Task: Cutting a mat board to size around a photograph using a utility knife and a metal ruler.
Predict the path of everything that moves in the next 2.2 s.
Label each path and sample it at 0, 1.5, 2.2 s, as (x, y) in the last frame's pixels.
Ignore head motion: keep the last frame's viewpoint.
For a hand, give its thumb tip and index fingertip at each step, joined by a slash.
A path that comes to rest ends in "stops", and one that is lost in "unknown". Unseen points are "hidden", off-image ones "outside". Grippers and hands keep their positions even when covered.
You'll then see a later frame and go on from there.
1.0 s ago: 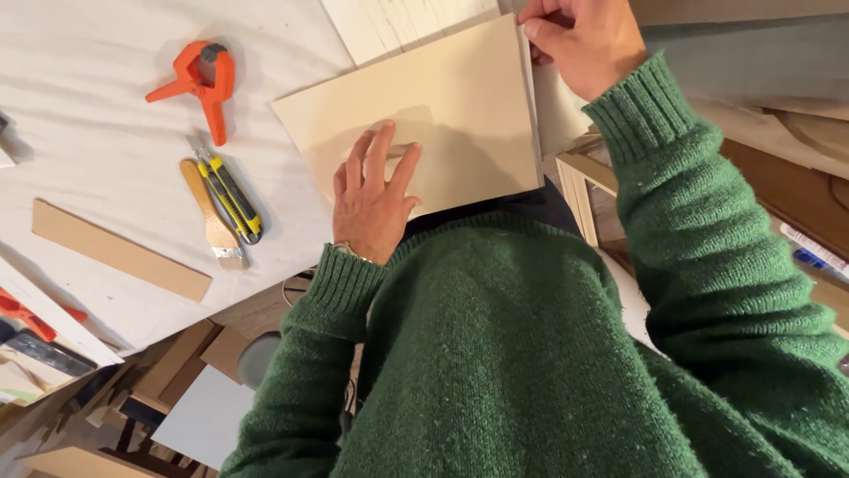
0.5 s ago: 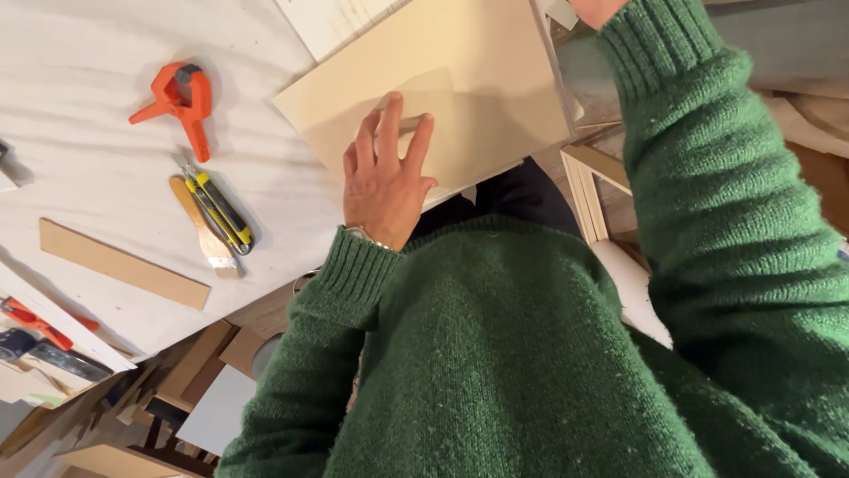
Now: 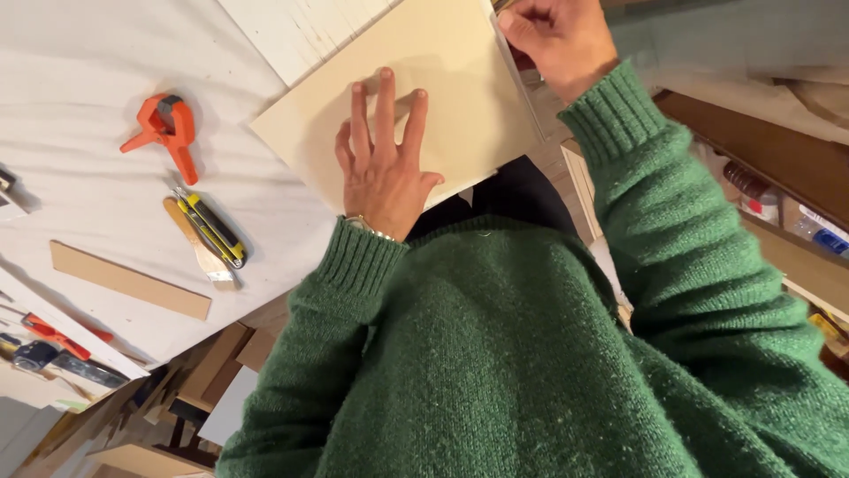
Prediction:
right hand: (504, 19)/(501, 27) (520, 62)/(515, 68) (546, 96)/(536, 107)

